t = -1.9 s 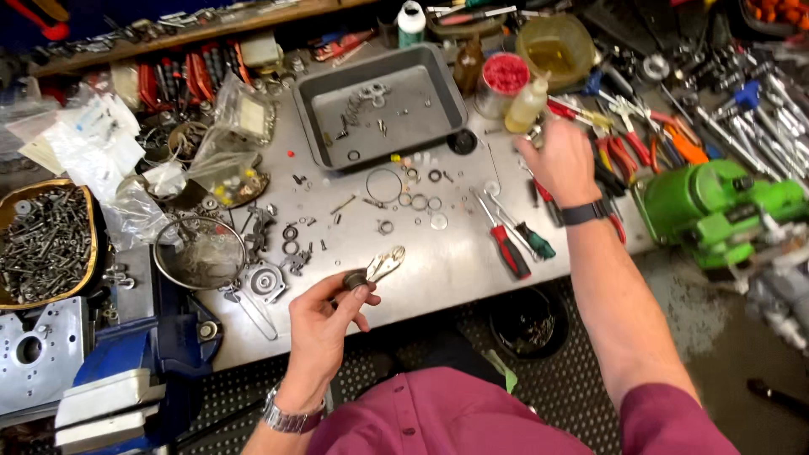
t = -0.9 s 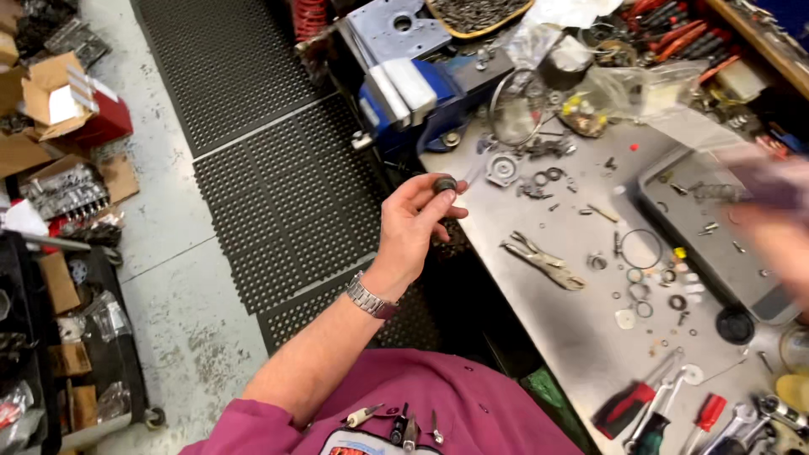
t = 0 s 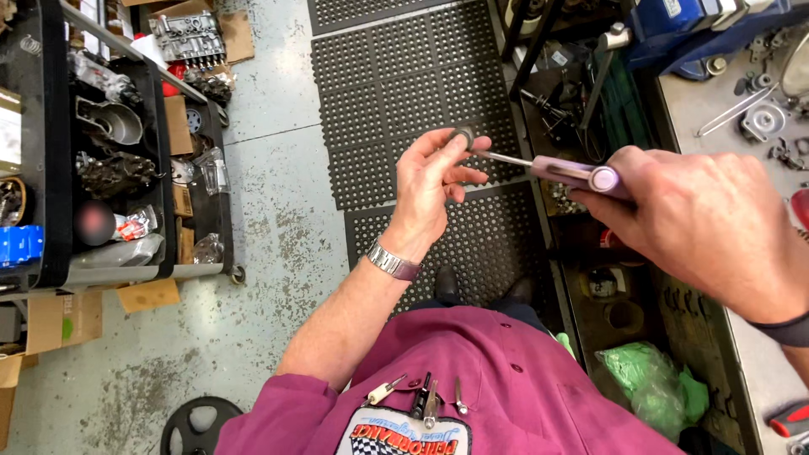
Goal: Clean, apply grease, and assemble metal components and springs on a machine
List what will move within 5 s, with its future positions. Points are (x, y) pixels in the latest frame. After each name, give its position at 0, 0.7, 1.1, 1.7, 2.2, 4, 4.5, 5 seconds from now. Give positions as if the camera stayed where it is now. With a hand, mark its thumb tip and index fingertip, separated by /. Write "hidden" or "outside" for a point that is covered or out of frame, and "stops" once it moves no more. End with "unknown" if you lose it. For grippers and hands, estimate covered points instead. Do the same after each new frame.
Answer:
small dark metal bushing: (463, 138) (450, 147) (445, 147) (443, 147) (452, 153) (788, 232) outside outside
purple air blow gun: (582, 176) (568, 171) (557, 173) (566, 170) (555, 169) hidden hidden hidden
left hand: (462, 139)/(466, 138) (461, 156)/(452, 139) (451, 158)/(450, 135) (447, 160)/(438, 125) (455, 163)/(454, 136) (778, 231)/(795, 224) outside outside
right hand: (584, 196)/(646, 193) (568, 195)/(637, 198) (555, 191)/(624, 194) (571, 191)/(624, 184) (559, 193)/(607, 182) unknown

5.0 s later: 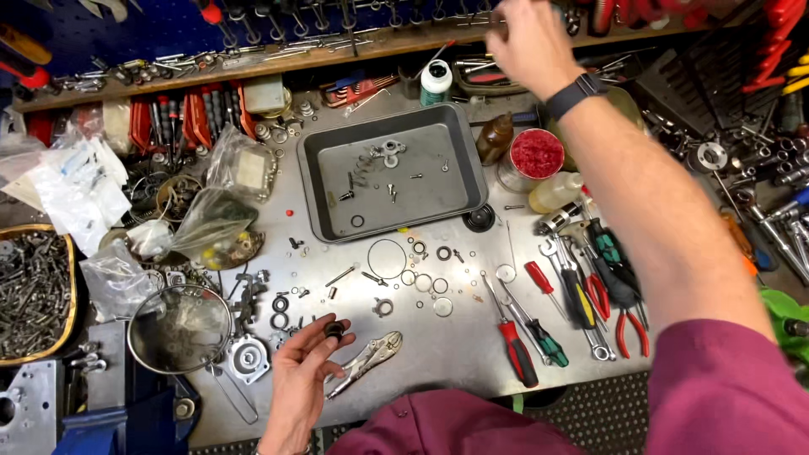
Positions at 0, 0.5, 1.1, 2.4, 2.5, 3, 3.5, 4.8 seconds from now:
small dark metal bushing: (334, 330) (330, 316) (323, 292) (386, 264) (389, 262) (391, 296) (381, 319) (377, 320)
thin metal grease applicator: hidden (432, 61) (426, 56) (576, 142) (587, 145) (490, 270) (482, 295) (478, 287)
left hand: (334, 339)/(334, 318) (330, 323)/(331, 307) (323, 304)/(323, 288) (391, 274)/(384, 259) (398, 273)/(388, 259) (401, 306)/(395, 289) (390, 326)/(384, 313) (389, 328)/(385, 313)

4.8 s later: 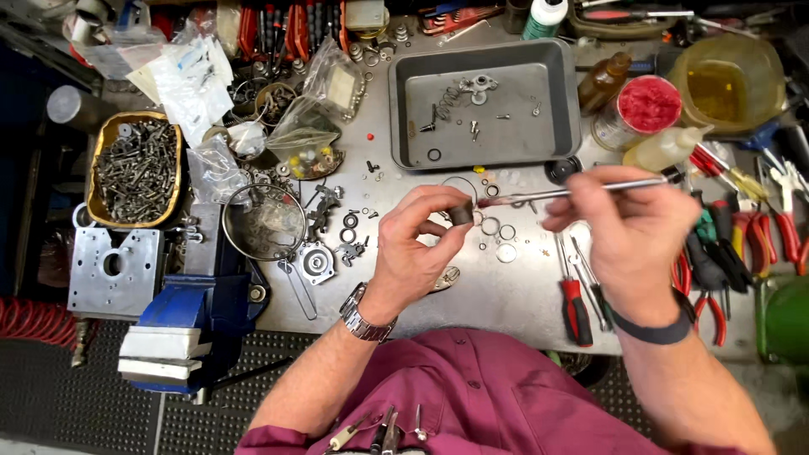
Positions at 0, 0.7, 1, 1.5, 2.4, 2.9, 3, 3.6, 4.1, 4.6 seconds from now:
small dark metal bushing: (461, 212) (459, 213) (455, 211) (463, 221) (513, 268) (634, 285) (642, 291) (647, 311) (639, 315) (657, 324)
thin metal grease applicator: (575, 191) (542, 207) (656, 161) (683, 92) outside outside outside outside outside outside
left hand: (471, 224)/(472, 206) (458, 223)/(464, 204) (458, 224)/(456, 203) (466, 233)/(465, 216) (508, 271)/(512, 254) (626, 287)/(629, 268) (634, 294)/(638, 276) (638, 314)/(644, 300) (631, 319)/(634, 304) (645, 330)/(655, 313)
right hand: (571, 183)/(566, 193) (551, 191)/(549, 198) (614, 139)/(601, 164) (658, 99)/(674, 110) outside outside outside outside outside outside

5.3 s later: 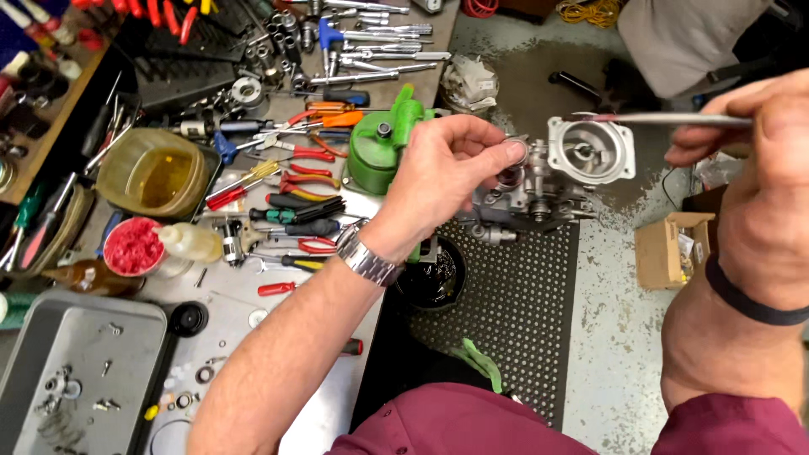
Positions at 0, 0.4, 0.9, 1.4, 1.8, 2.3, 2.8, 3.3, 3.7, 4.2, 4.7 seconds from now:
thin metal grease applicator: (683, 119) (705, 161) (703, 173) (723, 186) (515, 214) (55, 346) outside hidden hidden hidden hidden
left hand: (521, 149)/(507, 153) (534, 157)/(515, 158) (513, 172)/(520, 144) (495, 158)/(505, 127) (328, 293)/(330, 273) outside outside outside outside outside outside
right hand: (773, 104)/(715, 116) (791, 162)/(754, 160) (791, 174)/(747, 174) (778, 191)/(746, 181) (568, 221)/(553, 210) (50, 345)/(45, 343) outside outside (369, 390)/(380, 389) outside outside

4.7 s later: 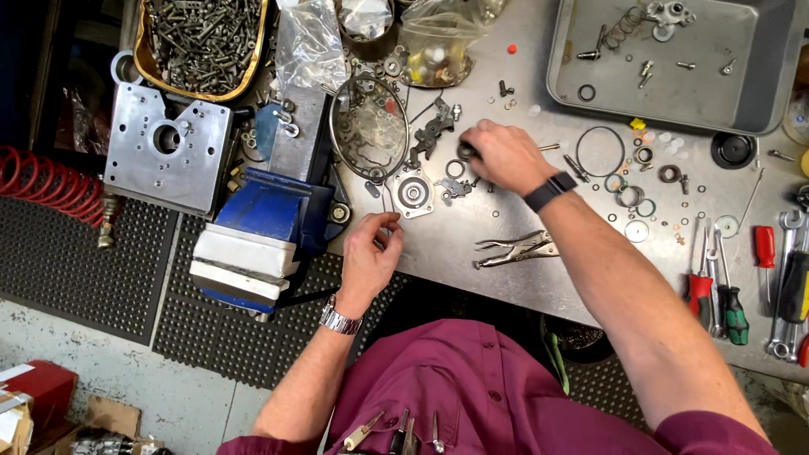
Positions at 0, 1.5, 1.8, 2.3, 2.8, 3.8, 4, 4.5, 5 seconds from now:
dark metal coil spring: (466, 150) (591, 237) (622, 263) (618, 263) (682, 264) (787, 343) outside outside outside
tabbed metal spring seat: (574, 206) (574, 206) (574, 206) (591, 215) (650, 252) (778, 332) outside outside outside
left hand: (399, 232)/(399, 217) (470, 158)/(466, 135) (546, 207)/(554, 188) (587, 226)/(593, 210) (641, 264)/(675, 244) (774, 349)/(803, 325) (808, 409)/outside outside outside
right hand: (474, 161)/(468, 144) (600, 241)/(604, 236) (626, 267)/(631, 266) (613, 279)/(634, 261) (682, 280)/(701, 252) (797, 365)/outside outside outside outside

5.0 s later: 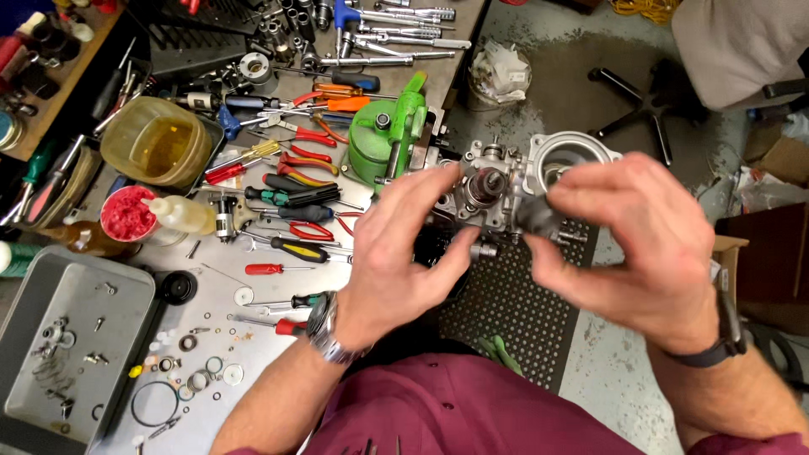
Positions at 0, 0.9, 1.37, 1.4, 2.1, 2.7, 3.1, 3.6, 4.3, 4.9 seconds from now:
dark metal coil spring: (541, 216) (570, 177) (491, 176) (489, 178) (483, 180) (483, 180) (483, 180) (483, 180) (471, 171) (469, 182)
tabbed metal spring seat: (528, 215) (554, 175) (480, 177) (478, 179) (479, 185) (479, 185) (479, 185) hidden hidden hidden
small red screwdriver: (268, 269) (268, 269) (268, 269) (268, 269) (268, 269) (268, 269) (253, 269) (235, 209) (470, 45) (433, 94)
left hand: (473, 228)/(455, 171) (490, 183)/(491, 117) (456, 192)/(442, 146) (457, 194)/(446, 151) (412, 320)/(427, 310) (511, 343)/(512, 335) (291, 289)/(294, 281) (266, 201)/(249, 202) (486, 175)/(457, 154) (493, 166)/(453, 158)
right hand: (524, 226)/(556, 201) (543, 184)/(575, 158) (479, 197)/(506, 158) (478, 198)/(504, 159) (538, 326)/(557, 342) (545, 345)/(539, 340) (538, 283)/(559, 278) (600, 42)/(591, 28) (505, 54)/(468, 34) (464, 86)/(444, 94)

